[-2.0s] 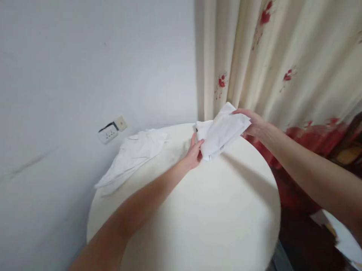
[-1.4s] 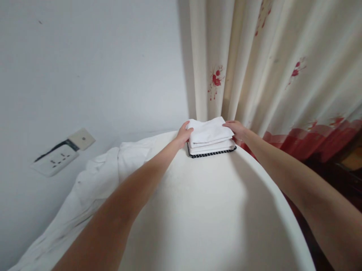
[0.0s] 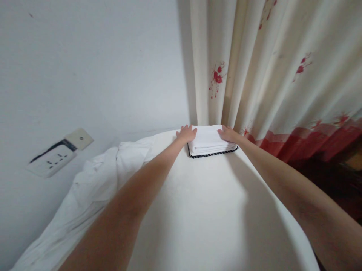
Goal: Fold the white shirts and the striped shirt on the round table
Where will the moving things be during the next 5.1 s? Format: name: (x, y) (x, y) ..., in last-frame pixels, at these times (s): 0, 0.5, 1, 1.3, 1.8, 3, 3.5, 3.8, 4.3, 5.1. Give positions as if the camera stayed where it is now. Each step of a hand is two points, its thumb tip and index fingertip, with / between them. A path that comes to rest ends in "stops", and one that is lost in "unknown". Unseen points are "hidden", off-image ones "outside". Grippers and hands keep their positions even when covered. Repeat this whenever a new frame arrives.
white collared shirt: (99, 187) (99, 187) (99, 187) (99, 187) (99, 187) (99, 189) (110, 177) (102, 185) (90, 197) (109, 191)
left hand: (196, 129)/(193, 126) (169, 156)/(167, 148) (170, 205)/(169, 188) (169, 209)/(168, 191) (167, 212)/(168, 194) (128, 194)/(124, 178) (104, 194)/(94, 187) (102, 195)/(109, 182) (106, 206)/(122, 199) (159, 216)/(163, 198)

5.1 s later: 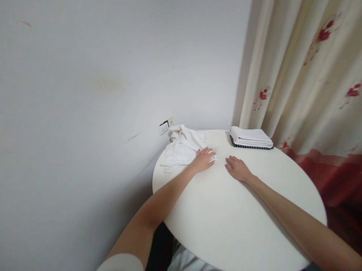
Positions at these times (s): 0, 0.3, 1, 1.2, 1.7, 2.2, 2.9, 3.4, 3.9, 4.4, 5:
white collared shirt: (184, 148) (185, 148) (191, 153) (192, 154) (198, 158) (211, 163) (210, 170) (220, 199) (225, 202) (228, 201) (229, 202)
left hand: (213, 163)/(216, 155) (208, 162)/(205, 148) (220, 165)/(229, 159) (227, 184)/(236, 173) (187, 146)/(178, 136) (192, 140)/(193, 136) (192, 151)/(194, 142) (213, 157)/(217, 158) (216, 159)/(221, 156) (223, 168)/(226, 157) (222, 171)/(226, 156)
right hand: (227, 165)/(226, 160) (227, 165)/(226, 160) (237, 150)/(232, 151) (229, 154)/(227, 152) (227, 163)/(220, 160) (236, 161)/(228, 159) (228, 172)/(218, 165) (230, 160)/(227, 159) (229, 166)/(230, 151) (235, 152)/(235, 155) (239, 160)/(232, 153)

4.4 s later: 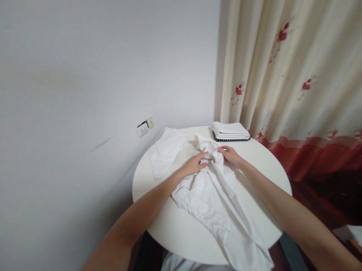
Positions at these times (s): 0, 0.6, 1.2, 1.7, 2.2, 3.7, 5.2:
white collared shirt: (214, 196) (214, 197) (214, 188) (216, 184) (223, 204) (218, 199) (211, 192)
left hand: (207, 164)/(210, 153) (206, 168)/(209, 152) (197, 158)/(200, 144) (193, 156)/(198, 152) (196, 177)/(190, 180) (190, 140)/(190, 132) (182, 147)/(185, 137)
right hand: (217, 148)/(218, 150) (221, 154)/(215, 149) (234, 145)/(231, 139) (248, 143)/(246, 139) (241, 151)/(244, 150) (241, 151)/(241, 145) (238, 145)/(236, 136)

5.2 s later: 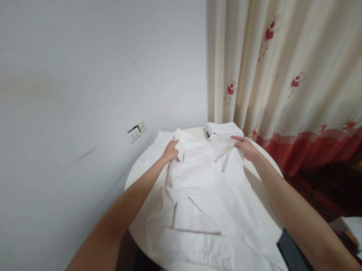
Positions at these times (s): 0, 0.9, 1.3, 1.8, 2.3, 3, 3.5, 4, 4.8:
white collared shirt: (208, 197) (196, 173) (196, 174) (202, 170) (201, 168) (195, 169) (200, 187) stops
left hand: (176, 151)/(179, 141) (168, 145)/(170, 140) (164, 154)/(165, 149) (186, 176)/(189, 165) (136, 155)/(139, 153) (157, 199)/(160, 188) (178, 262)/(191, 233) (156, 184)/(156, 173) (126, 179)/(135, 178)
right hand: (233, 145)/(231, 137) (205, 141)/(203, 136) (196, 155)/(192, 154) (266, 126)/(260, 127) unknown

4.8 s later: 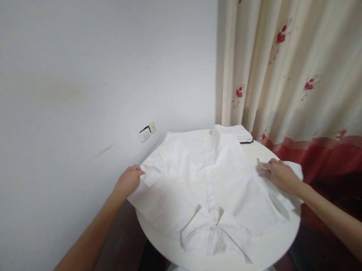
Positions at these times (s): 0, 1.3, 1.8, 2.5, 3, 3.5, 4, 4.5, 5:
white collared shirt: (208, 187) (208, 186) (208, 189) (208, 185) (210, 187) (208, 184) (193, 171) stops
left hand: (138, 174)/(146, 174) (189, 193)/(196, 180) (201, 183)/(207, 174) (197, 171)/(198, 163) (175, 144)/(176, 142) (179, 137)/(179, 134) (157, 127)/(155, 122) (175, 154)/(178, 148) (190, 237)/(199, 204)
right hand: (267, 169)/(263, 168) (221, 185)/(216, 173) (212, 178)/(207, 168) (219, 171)/(216, 163) (235, 134)/(234, 133) (225, 130)/(225, 127) (212, 121)/(212, 113) (208, 146)/(204, 143) (231, 203)/(218, 189)

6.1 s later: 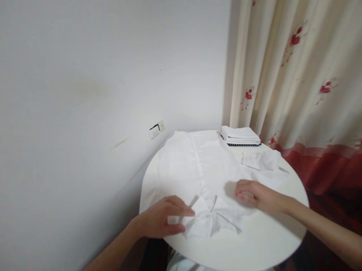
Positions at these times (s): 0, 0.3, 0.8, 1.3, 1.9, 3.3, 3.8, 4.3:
white collared shirt: (203, 178) (203, 178) (202, 179) (201, 183) (201, 185) (199, 185) (199, 185) (199, 190)
left hand: (188, 224)/(199, 214) (195, 198)/(201, 185) (160, 182)/(161, 178) (154, 185)/(159, 181) (157, 185)/(160, 178) (228, 143)/(225, 136) (229, 149)/(223, 144) (202, 152)/(202, 147)
right hand: (238, 193)/(238, 199) (225, 176)/(222, 167) (229, 175)/(226, 170) (227, 180)/(224, 171) (224, 165)/(222, 162) (248, 142)/(254, 133) (248, 140)/(252, 130) (213, 159)/(212, 152)

